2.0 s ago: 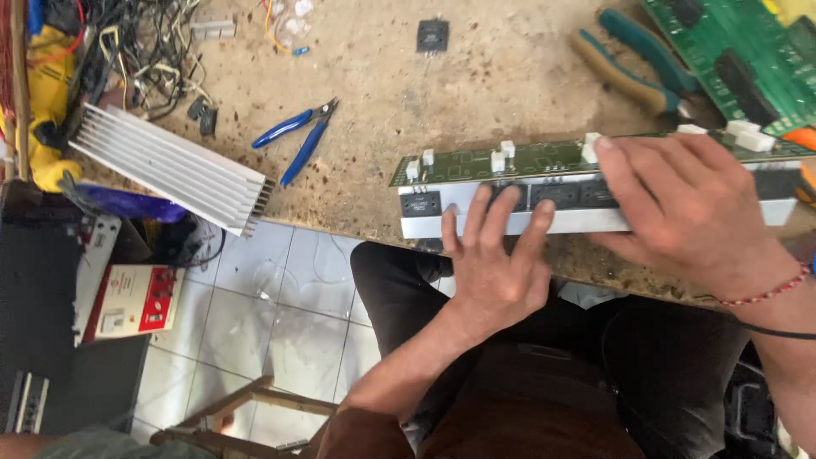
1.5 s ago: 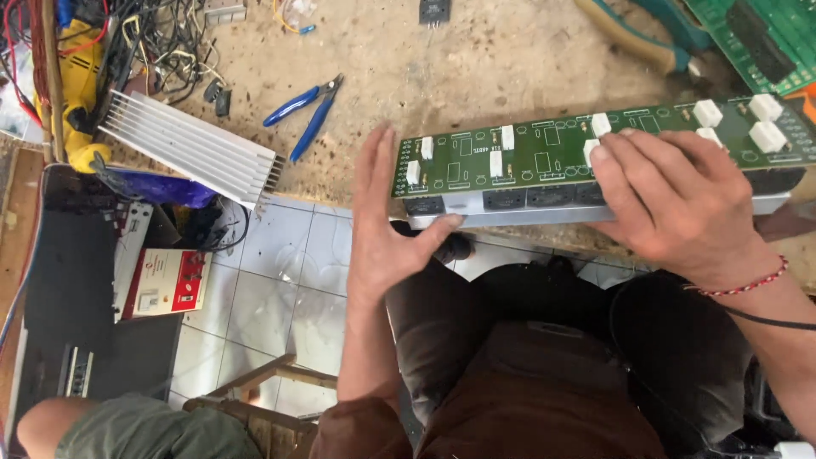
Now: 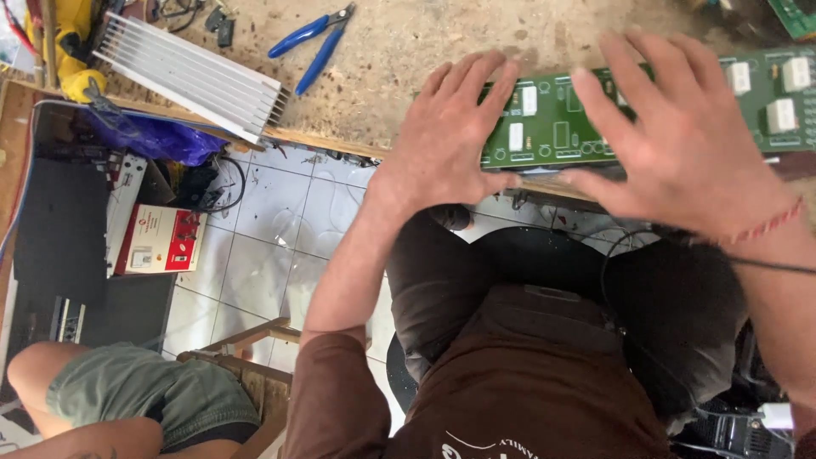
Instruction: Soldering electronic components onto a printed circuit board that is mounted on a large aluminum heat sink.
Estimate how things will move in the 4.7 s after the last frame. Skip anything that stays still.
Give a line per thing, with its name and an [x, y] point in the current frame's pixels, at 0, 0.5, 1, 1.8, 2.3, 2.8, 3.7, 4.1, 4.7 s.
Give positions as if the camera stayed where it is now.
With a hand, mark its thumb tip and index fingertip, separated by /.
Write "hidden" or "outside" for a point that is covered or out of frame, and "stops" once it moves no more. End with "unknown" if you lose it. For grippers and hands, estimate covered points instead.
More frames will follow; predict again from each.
left hand: [519, 184]/[514, 64] [512, 178]/[534, 67] [521, 171]/[538, 81] [536, 176]/[547, 72] [546, 180]/[547, 63] [568, 185]/[586, 68] [582, 180]/[600, 79] [591, 171]/[615, 76] [641, 195]/[649, 51]
right hand: [559, 182]/[581, 78] [568, 185]/[561, 65] [560, 189]/[569, 82] [537, 194]/[559, 71] [536, 181]/[553, 78] [604, 184]/[604, 48] [597, 187]/[591, 49] [593, 186]/[594, 46] [714, 180]/[731, 22]

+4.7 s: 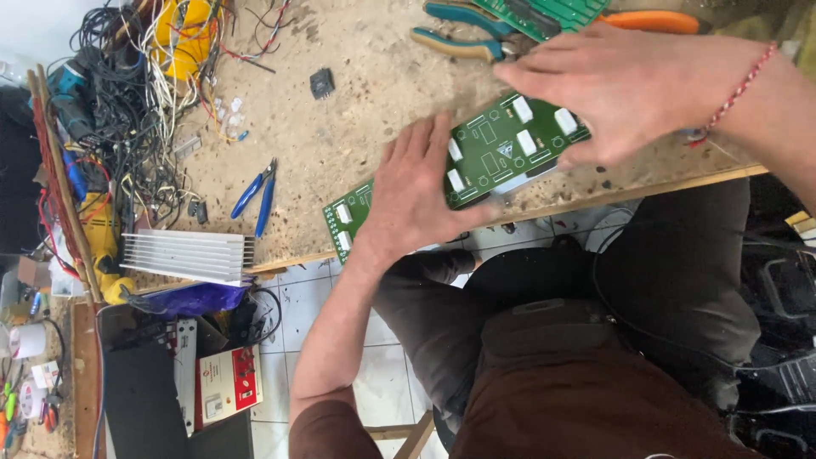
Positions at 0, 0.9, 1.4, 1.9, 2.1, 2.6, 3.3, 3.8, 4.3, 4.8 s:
green circuit board on aluminum heat sink: [467, 168] [459, 174] [457, 172] [458, 174] [458, 174] [454, 175] [453, 172] [450, 172] [465, 166] [456, 168]
left hand: [502, 209]/[448, 112] [535, 172]/[519, 86] [533, 171]/[521, 85] [537, 178]/[511, 85] [537, 175]/[517, 90] [535, 174]/[512, 83] [533, 172]/[515, 95] [537, 175]/[507, 89] [385, 281]/[304, 229] [325, 297]/[309, 233]
right hand: [562, 170]/[495, 68] [577, 167]/[510, 81] [581, 165]/[518, 91] [567, 158]/[540, 104] [566, 161]/[543, 107] [563, 176]/[514, 77] [568, 170]/[528, 100] [565, 177]/[520, 87] [574, 180]/[514, 56] [549, 174]/[526, 71]

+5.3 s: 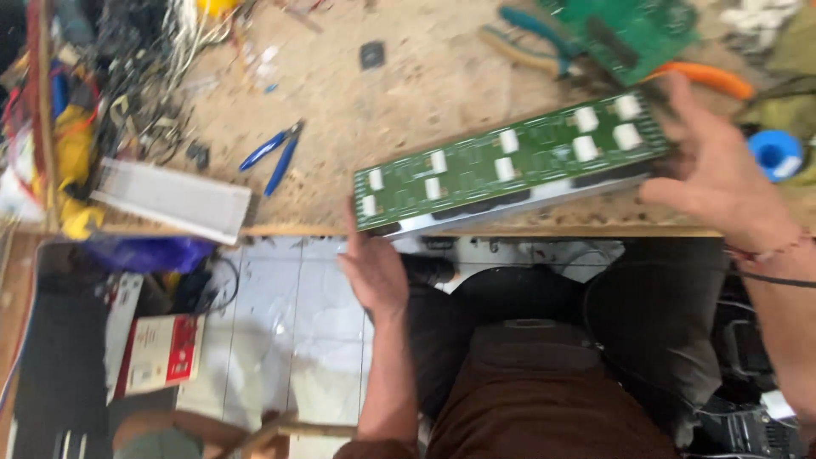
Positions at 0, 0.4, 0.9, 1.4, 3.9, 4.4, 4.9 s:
green circuit board on aluminum heat sink: [510, 168] [465, 165] [456, 160] [459, 157] [467, 159] [444, 164] [434, 168]
left hand: [338, 255]/[350, 197] [292, 187]/[319, 153] [282, 161]/[315, 136] [270, 155]/[308, 131] [405, 192]/[386, 176] [395, 201]/[375, 171] [372, 197]/[370, 174]
right hand: [641, 188]/[666, 76] [617, 208]/[633, 100] [605, 207]/[616, 109] [585, 201]/[597, 115] unknown

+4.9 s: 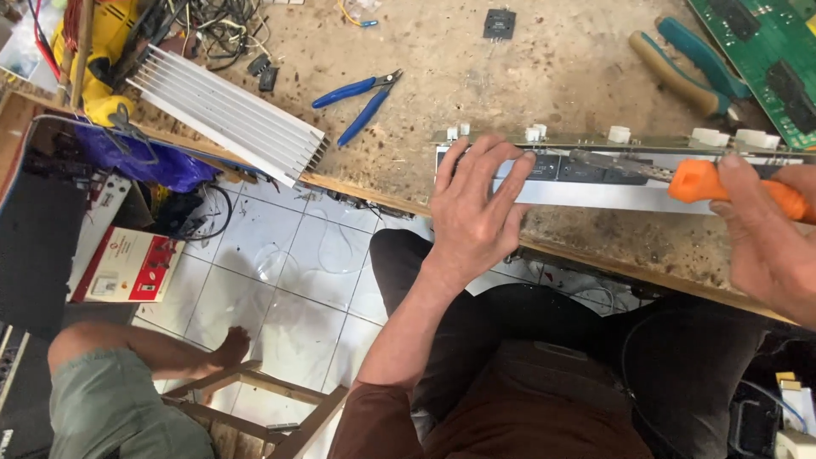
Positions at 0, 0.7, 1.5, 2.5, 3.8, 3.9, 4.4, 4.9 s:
orange-handled soldering iron: [708, 182] [690, 186] [690, 182] [693, 178] [701, 130] [698, 132] [690, 140] [706, 175]
left hand: [522, 185]/[530, 158] [524, 183]/[533, 156] [511, 184]/[555, 151] [502, 189]/[558, 163] [515, 195]/[549, 169] [527, 191]/[565, 170] [538, 192]/[566, 175] [544, 190]/[562, 178]
right hand: [743, 189]/[727, 153] [712, 209]/[710, 174] [728, 206]/[711, 174] [746, 192]/[712, 167] [705, 147]/[735, 140] [706, 149]/[731, 142] [704, 153]/[718, 145] [720, 192]/[729, 155]

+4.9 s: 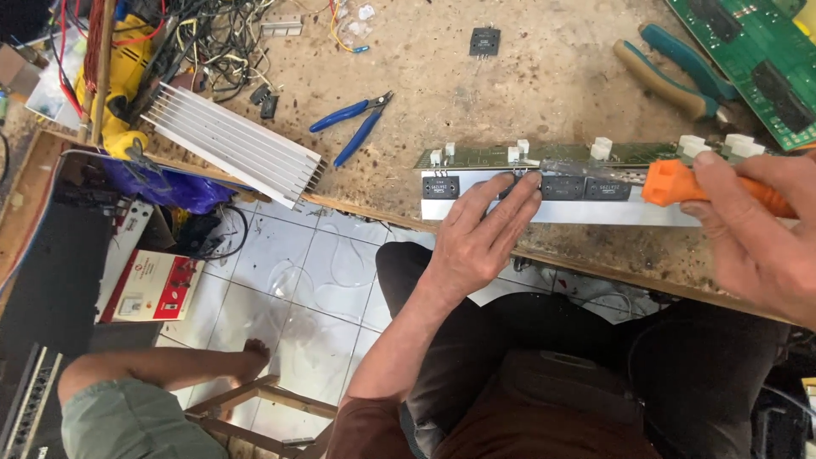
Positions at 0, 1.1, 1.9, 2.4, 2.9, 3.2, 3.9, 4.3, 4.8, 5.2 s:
orange-handled soldering iron: [678, 182] [673, 179] [664, 186] [664, 190] [666, 185] [668, 183] [669, 192] [671, 222] stops
left hand: [522, 204]/[537, 192] [522, 205]/[536, 196] [523, 210]/[539, 194] [526, 204]/[540, 192] [527, 200]/[538, 193] [509, 204]/[515, 198] [486, 209]/[525, 180] [493, 213]/[514, 199] [488, 217]/[527, 199] [484, 225]/[523, 194]
right hand: [695, 198]/[697, 163] [701, 190]/[698, 155] [720, 209]/[697, 176] [720, 211]/[702, 185] [705, 213]/[707, 179] [700, 203]/[705, 176] [694, 212]/[705, 184] [707, 251]/[709, 227] [691, 266]/[698, 223] [695, 262]/[696, 222]

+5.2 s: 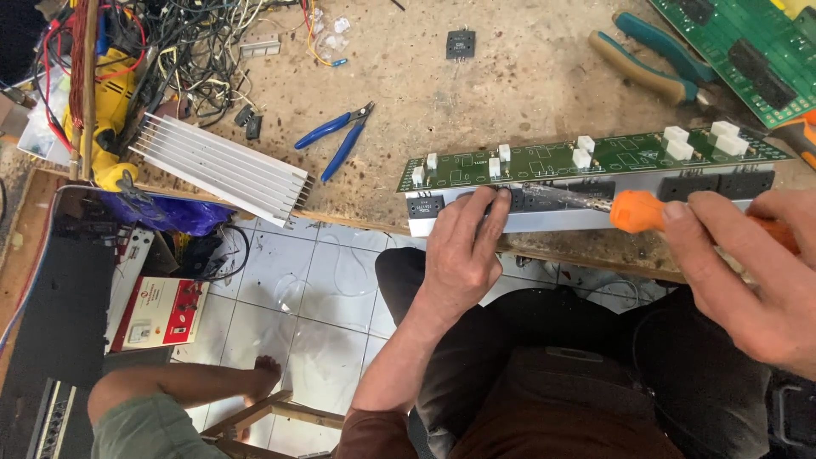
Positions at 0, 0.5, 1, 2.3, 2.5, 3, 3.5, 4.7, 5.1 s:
green circuit board on aluminum heat sink: [588, 182] [589, 183] [589, 181] [586, 179] [585, 179] [587, 180] [587, 176] [567, 173] [574, 172]
orange-handled soldering iron: [646, 213] [652, 210] [643, 222] [639, 218] [640, 218] [654, 226] [715, 136] hidden [619, 180]
left hand: [468, 227]/[503, 194] [474, 219]/[502, 193] [473, 218]/[502, 193] [472, 214]/[502, 186] [469, 217]/[501, 185] [467, 218]/[501, 185] [482, 199]/[500, 166] [465, 192]/[486, 174] [467, 195]/[489, 174]
right hand: [680, 249]/[675, 209] [674, 235]/[684, 202] [676, 271]/[674, 230] [669, 237]/[670, 227] [672, 227]/[673, 229] [674, 248]/[686, 237] [717, 171]/[755, 125] unknown

